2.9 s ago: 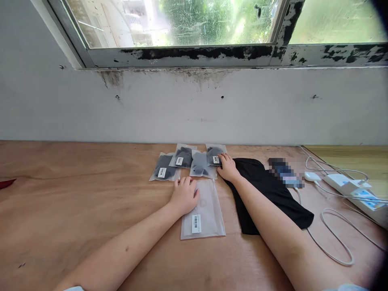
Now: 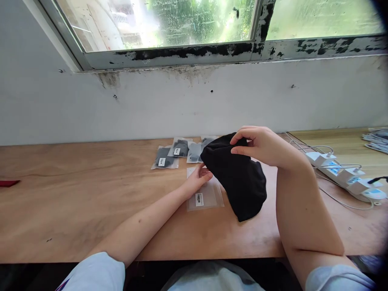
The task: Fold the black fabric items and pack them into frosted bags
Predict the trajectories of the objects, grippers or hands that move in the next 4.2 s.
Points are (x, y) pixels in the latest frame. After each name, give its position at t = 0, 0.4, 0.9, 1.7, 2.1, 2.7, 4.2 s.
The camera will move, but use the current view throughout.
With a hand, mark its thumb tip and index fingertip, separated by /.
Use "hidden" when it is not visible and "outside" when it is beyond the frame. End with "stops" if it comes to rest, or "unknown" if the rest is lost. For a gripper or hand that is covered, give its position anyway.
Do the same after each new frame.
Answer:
black fabric item: (238, 175) (223, 166) (201, 184) (201, 177) (196, 185) (194, 184) (203, 187)
left hand: (212, 173)/(210, 163) (196, 163)/(200, 151) (187, 160)/(186, 155) (235, 200)/(229, 204) (196, 188)/(189, 196) (200, 186)/(201, 173) (196, 182)/(198, 169)
right hand: (232, 148)/(233, 146) (264, 136)/(256, 130) (220, 161)/(217, 159) (215, 155)/(220, 156) (204, 150)/(201, 145) (205, 156)/(209, 161) (211, 192)/(198, 187)

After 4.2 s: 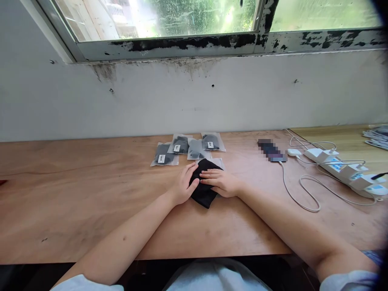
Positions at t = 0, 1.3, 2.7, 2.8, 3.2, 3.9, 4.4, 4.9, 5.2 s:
black fabric item: (205, 184) (207, 184) (202, 172) (199, 172) (198, 173) (202, 170) (215, 156) (219, 156) (218, 162)
frosted zip bag with label: (217, 164) (217, 164) (217, 164) (217, 164) (217, 164) (217, 164) (215, 185) (198, 185) (196, 185)
left hand: (197, 179)/(199, 165) (197, 177)/(198, 166) (206, 191)/(209, 177) (203, 189)/(207, 181) (195, 177)/(198, 164) (199, 182)/(197, 162) (208, 192)/(208, 172) (204, 187)/(203, 183) (210, 195)/(213, 185)
right hand: (213, 189)/(200, 184) (217, 165)/(217, 165) (205, 172)/(203, 160) (198, 179)/(195, 167) (197, 184)/(193, 175) (202, 169)/(203, 167) (216, 156)/(214, 153) (220, 155)/(217, 152) (218, 160)/(213, 158)

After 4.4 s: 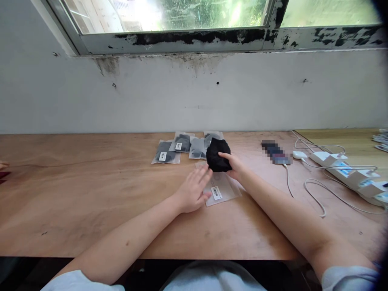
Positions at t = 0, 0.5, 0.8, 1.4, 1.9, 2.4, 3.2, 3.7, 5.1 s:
black fabric item: (218, 155) (221, 155) (220, 162) (218, 165) (215, 174) (217, 183) (215, 196) (210, 199) (207, 177)
frosted zip bag with label: (217, 186) (199, 185) (197, 185) (194, 186) (191, 187) (190, 188) (191, 190) (192, 188) (197, 164)
left hand: (209, 192)/(210, 172) (205, 187)/(204, 182) (211, 196)/(214, 185) (209, 190)/(211, 185) (202, 182)/(204, 185) (197, 180)/(200, 183) (200, 188)/(204, 190) (201, 189)/(208, 188) (195, 178)/(196, 172)
right hand: (218, 156)/(216, 152) (223, 155)/(219, 152) (221, 160)/(216, 158) (220, 164)/(214, 160) (217, 168)/(210, 165) (215, 177)/(210, 176) (204, 186)/(202, 185) (199, 187)/(196, 179) (209, 175)/(205, 161)

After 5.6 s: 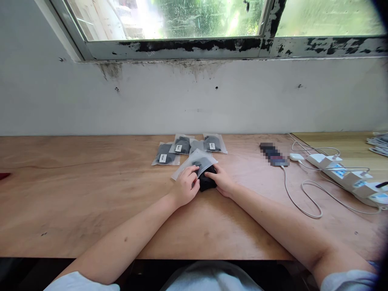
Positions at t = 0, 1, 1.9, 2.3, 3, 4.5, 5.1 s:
black fabric item: (206, 176) (200, 182) (197, 189) (197, 191) (199, 192) (204, 188) (204, 189)
frosted zip bag with label: (195, 167) (195, 186) (196, 186) (197, 189) (197, 189) (203, 185) (202, 185)
left hand: (197, 180)/(197, 184) (203, 191)/(203, 169) (203, 185)/(203, 169) (205, 189)/(206, 177) (207, 187)/(207, 173) (210, 177)/(209, 169) (209, 177)/(208, 168)
right hand: (205, 174)/(204, 166) (201, 184)/(196, 173) (204, 183)/(201, 182) (208, 174)/(206, 170) (209, 173)/(208, 171) (211, 178)/(206, 166) (215, 189)/(203, 165)

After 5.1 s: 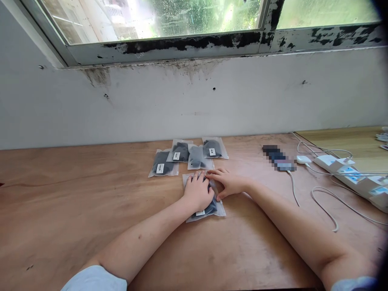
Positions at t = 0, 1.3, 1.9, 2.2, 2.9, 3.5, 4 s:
black fabric item: (206, 202) (194, 205) (204, 182) (232, 146) (232, 159) stops
frosted zip bag with label: (204, 198) (195, 205) (204, 179) (233, 146) (233, 159) stops
frosted bag containing black fabric: (164, 163) (164, 163) (164, 163) (164, 163) (163, 162) (161, 161) (154, 163)
left hand: (211, 188)/(209, 177) (168, 165)/(168, 160) (163, 163)/(164, 157) (166, 164)/(167, 159) (173, 164)/(167, 157) (172, 166)/(165, 159) (161, 164)/(153, 161)
right hand: (218, 202)/(204, 175) (207, 215)/(192, 196) (216, 171)/(211, 164) (236, 161)/(230, 149) (229, 165)/(229, 157) stops

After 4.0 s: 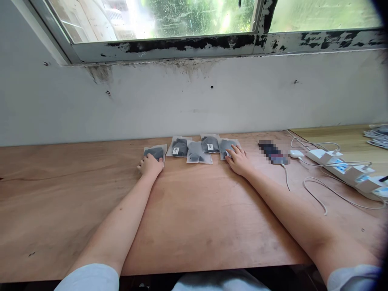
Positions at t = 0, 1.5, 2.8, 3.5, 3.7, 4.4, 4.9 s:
frosted bag containing black fabric: (154, 157) (206, 166) (213, 169) (203, 171) (201, 170) (203, 178) (212, 187)
left hand: (161, 159)/(152, 156) (200, 172)/(203, 167) (200, 187)/(207, 182) (187, 184)/(193, 185) (183, 180)/(190, 180) (194, 193)/(198, 171) (201, 191)/(210, 177)
right hand: (227, 156)/(226, 151) (216, 169)/(214, 171) (204, 186)/(204, 186) (215, 183)/(214, 185) (219, 181)/(218, 184) (217, 182)/(218, 181) (212, 170)/(215, 174)

